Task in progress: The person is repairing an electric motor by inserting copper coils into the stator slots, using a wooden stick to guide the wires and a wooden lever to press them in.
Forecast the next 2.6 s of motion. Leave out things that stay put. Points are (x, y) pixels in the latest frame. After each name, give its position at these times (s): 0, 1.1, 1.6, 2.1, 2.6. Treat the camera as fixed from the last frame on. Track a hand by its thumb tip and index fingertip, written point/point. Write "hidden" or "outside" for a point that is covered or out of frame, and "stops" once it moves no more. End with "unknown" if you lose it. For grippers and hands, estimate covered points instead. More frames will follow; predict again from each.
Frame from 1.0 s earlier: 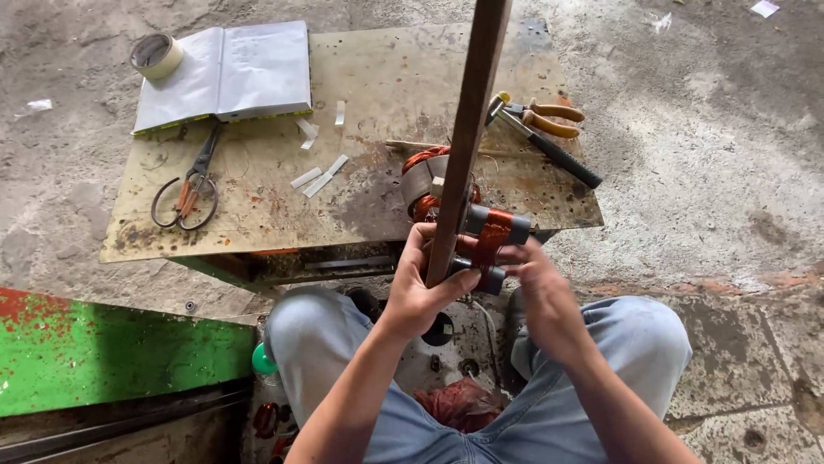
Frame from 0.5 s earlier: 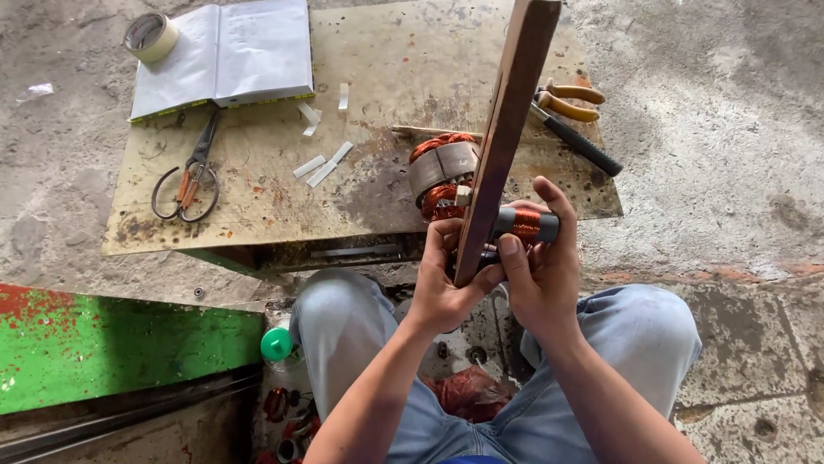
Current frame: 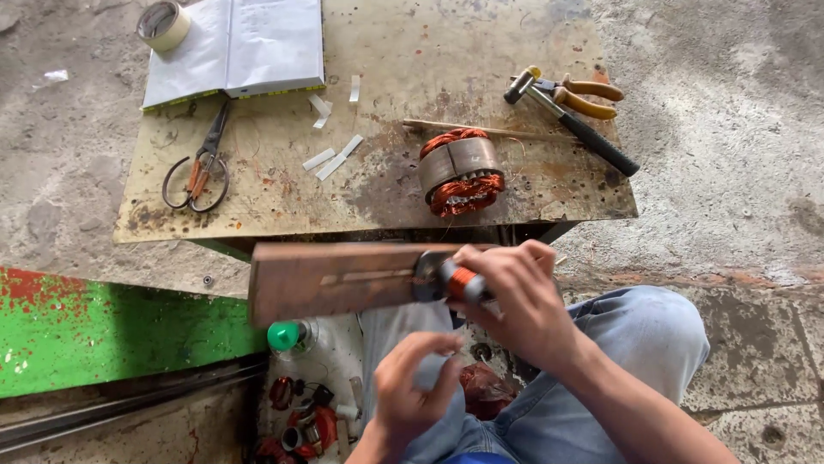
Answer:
wooden winding jig with two grey pegs: (364, 278) (357, 322) stops
small copper wire coil: (460, 284) (431, 324) (426, 330) (431, 340) (432, 339)
left hand: (457, 356)/(453, 336) (403, 352)/(403, 323) (405, 363)/(387, 337) (408, 361)/(395, 354) (401, 350)/(390, 348)
right hand: (450, 300)/(466, 254) (448, 339)/(459, 293) (448, 345)/(462, 309) (449, 339)/(468, 325) (433, 372)/(462, 323)

